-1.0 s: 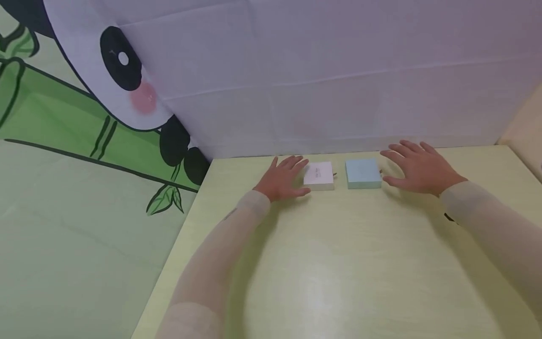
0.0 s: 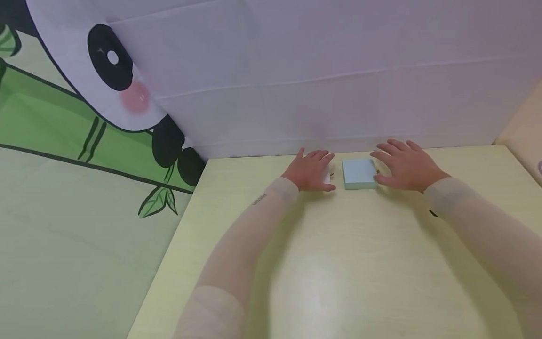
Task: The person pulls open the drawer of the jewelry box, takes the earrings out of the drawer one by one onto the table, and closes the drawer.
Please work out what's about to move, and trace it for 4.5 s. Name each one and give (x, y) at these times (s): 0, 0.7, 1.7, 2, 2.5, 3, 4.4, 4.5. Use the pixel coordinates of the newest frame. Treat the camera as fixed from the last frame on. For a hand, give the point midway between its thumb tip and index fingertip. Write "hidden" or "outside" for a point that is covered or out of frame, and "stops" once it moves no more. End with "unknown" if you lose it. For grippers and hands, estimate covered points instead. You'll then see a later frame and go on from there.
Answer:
white jewelry box: (321, 176) (319, 175) (310, 173) (303, 173) stops
left hand: (327, 170) (318, 171) (304, 173) (298, 174) stops
right hand: (365, 165) (332, 169) (315, 174) (309, 175) (305, 175) (306, 175) (316, 176) (317, 176)

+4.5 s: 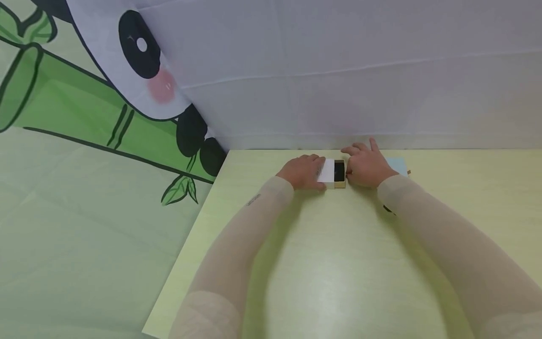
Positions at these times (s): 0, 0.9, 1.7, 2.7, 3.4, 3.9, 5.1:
right hand: (341, 176) (348, 179) (352, 179) (358, 178) (358, 177) (354, 171) (345, 167)

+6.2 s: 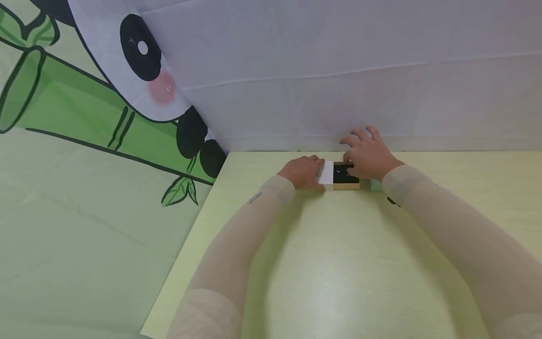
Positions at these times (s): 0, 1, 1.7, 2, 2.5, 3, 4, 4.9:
right hand: (340, 169) (333, 174) (332, 174) (331, 173) (330, 175) (329, 175) (330, 172) (331, 171)

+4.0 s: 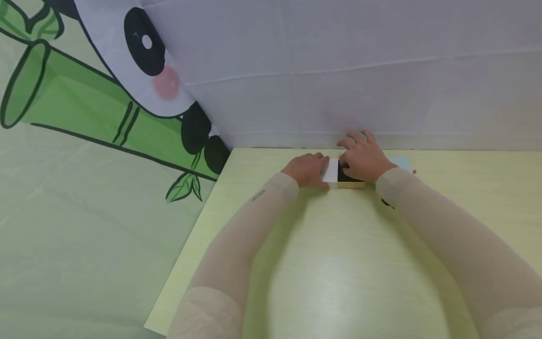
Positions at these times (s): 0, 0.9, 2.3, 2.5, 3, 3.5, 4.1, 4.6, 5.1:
small stud earring: (343, 168) (343, 167) (347, 163) (347, 164) (346, 168) (345, 174) (346, 179) (346, 182) (346, 184)
right hand: (335, 169) (336, 167) (342, 165) (341, 166) (342, 170) (342, 176) (342, 180) (342, 184) (343, 185)

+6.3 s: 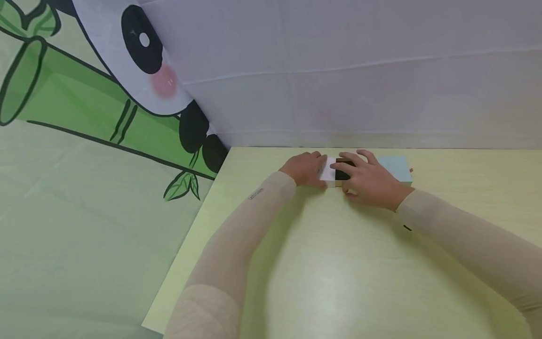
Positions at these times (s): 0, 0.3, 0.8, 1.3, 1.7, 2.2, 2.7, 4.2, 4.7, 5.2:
right hand: (339, 193) (340, 194) (340, 198) (340, 198) (342, 196) (343, 193) (342, 195) (343, 184) (348, 178) (349, 175)

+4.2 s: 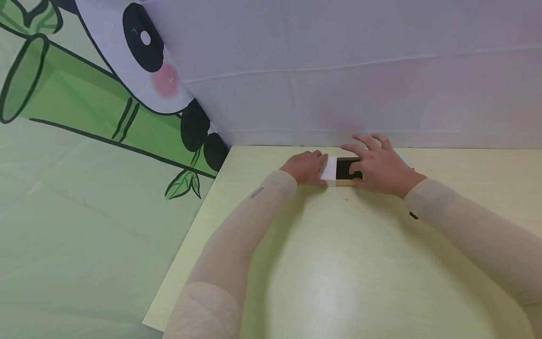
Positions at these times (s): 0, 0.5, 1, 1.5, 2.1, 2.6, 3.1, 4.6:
right hand: (346, 179) (350, 173) (351, 170) (351, 171) (350, 171) (348, 170) stops

